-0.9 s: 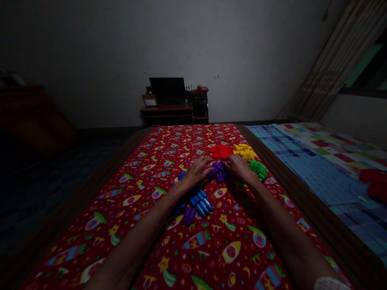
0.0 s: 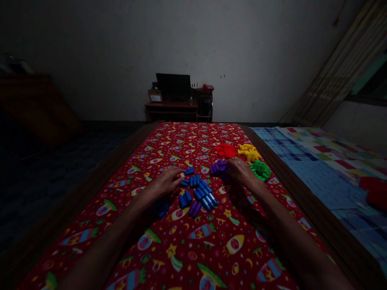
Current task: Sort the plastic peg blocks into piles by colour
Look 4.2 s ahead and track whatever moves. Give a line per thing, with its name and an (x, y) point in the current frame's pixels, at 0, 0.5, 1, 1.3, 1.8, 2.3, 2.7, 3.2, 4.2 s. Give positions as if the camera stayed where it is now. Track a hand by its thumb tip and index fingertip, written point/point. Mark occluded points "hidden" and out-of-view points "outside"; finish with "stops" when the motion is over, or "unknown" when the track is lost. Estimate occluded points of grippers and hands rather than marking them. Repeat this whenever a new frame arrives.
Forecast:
purple peg block: (195, 209) (215, 181) (232, 158) (233, 167) hidden hidden hidden hidden hidden
blue three-peg block: (209, 201) (209, 201) (209, 201) (209, 201) (209, 201) (209, 203) (209, 204) (235, 205) (263, 204)
left hand: (184, 177)/(187, 175) (183, 201)/(190, 193) (184, 185)/(187, 181) (184, 184)/(187, 181) (182, 183)/(185, 178) (192, 174)/(195, 169) (178, 212)/(178, 185) (201, 205)/(204, 198) (187, 190)/(192, 186)
right hand: (229, 170)/(227, 168) (200, 215)/(191, 206) (231, 164)/(229, 163) (237, 171)/(235, 173) (240, 173)/(240, 175) (192, 182)/(189, 171) (207, 214)/(201, 193) (233, 211)/(224, 198) (229, 199)/(222, 194)

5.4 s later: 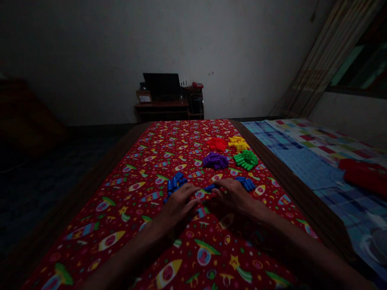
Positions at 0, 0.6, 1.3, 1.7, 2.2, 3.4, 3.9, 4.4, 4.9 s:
left hand: (197, 199)/(202, 194) (188, 193)/(188, 186) (185, 194)/(187, 187) (189, 196)/(189, 194) (191, 194)/(193, 196) (200, 187)/(203, 179) (191, 186)/(193, 178) (215, 198)/(215, 183) (174, 182)/(174, 179)
right hand: (211, 193)/(208, 191) (240, 176)/(235, 175) (225, 187)/(227, 188) (235, 182)/(236, 183) (224, 189)/(220, 189) (227, 181)/(221, 176) (252, 173)/(252, 181) (216, 203)/(206, 194) (252, 174)/(248, 174)

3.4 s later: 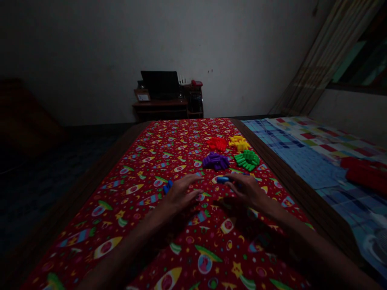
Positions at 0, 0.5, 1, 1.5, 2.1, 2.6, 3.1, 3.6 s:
blue peg block: hidden hidden (170, 204) (170, 204) hidden hidden (178, 199) (218, 196)
blue peg block: hidden hidden (169, 188) (171, 188) (206, 194) (229, 171) hidden hidden
left hand: (200, 190)/(203, 181) (191, 188)/(193, 180) (217, 202)/(216, 185) (174, 184)/(174, 181) (203, 194)/(204, 180) (185, 194)/(189, 184) (180, 195)/(181, 195) (206, 200)/(210, 195)
right hand: (229, 183)/(222, 178) (255, 175)/(254, 183) (217, 208)/(207, 198) (254, 176)/(250, 175) (230, 196)/(222, 188) (234, 174)/(229, 172) (241, 175)/(238, 177) (225, 200)/(218, 195)

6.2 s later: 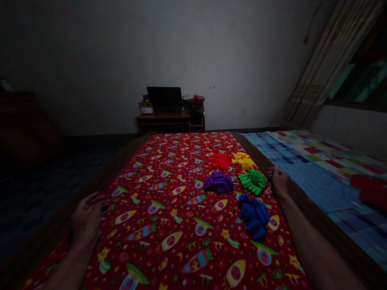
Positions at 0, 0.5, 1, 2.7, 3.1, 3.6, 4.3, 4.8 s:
bunch of red peg blocks: (220, 161) (220, 161) (206, 162) (172, 189) (161, 193) (156, 194) hidden hidden
bunch of yellow peg blocks: (243, 161) (243, 161) (219, 162) (178, 177) (177, 177) (175, 174) (153, 176) (152, 177)
bunch of green peg blocks: (253, 181) (253, 181) (236, 178) (192, 177) (188, 184) (175, 183) (165, 189) hidden
left hand: (100, 196)/(98, 196) (105, 201)/(102, 197) (109, 198)/(110, 197) (204, 213)/(208, 205) (194, 227)/(199, 208) (189, 208)/(192, 191) (164, 213)/(161, 190) (126, 180)/(133, 171)
right hand: (275, 166)/(269, 170) (254, 145)/(242, 148) (211, 145)/(202, 154) (193, 181)/(186, 172) (223, 193)/(217, 184) (189, 189)/(187, 175) (170, 168)/(165, 170) (186, 210)/(184, 188)

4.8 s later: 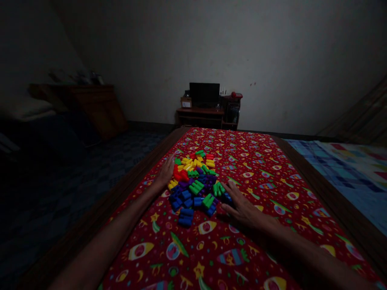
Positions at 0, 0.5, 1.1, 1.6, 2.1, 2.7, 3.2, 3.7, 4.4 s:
green three-peg block: hidden hidden hidden (182, 207) (178, 218) stops
yellow peg block: hidden hidden hidden hidden hidden hidden (185, 164) (183, 173) (183, 173)
left hand: (174, 161)/(178, 155) (179, 156)/(183, 152) (188, 192)/(189, 175) (189, 161)/(188, 150) (180, 184)/(176, 169) (195, 160)/(201, 150) (187, 168)/(187, 167) (175, 153)/(178, 153) unknown
right hand: (222, 202)/(220, 182) (204, 164)/(200, 156) (188, 164)/(187, 160) (193, 211)/(181, 197) (203, 181)/(199, 172) (204, 164)/(202, 160) (206, 167)/(203, 163) (196, 151)/(195, 158) (220, 160)/(214, 164)

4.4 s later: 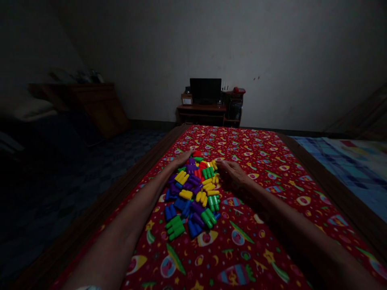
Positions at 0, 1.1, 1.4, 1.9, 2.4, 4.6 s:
right hand: (222, 161)/(215, 165) (256, 191)/(250, 183) (263, 193)/(254, 183) (263, 198)/(255, 183) (266, 196)/(256, 185) (253, 166)/(244, 163)

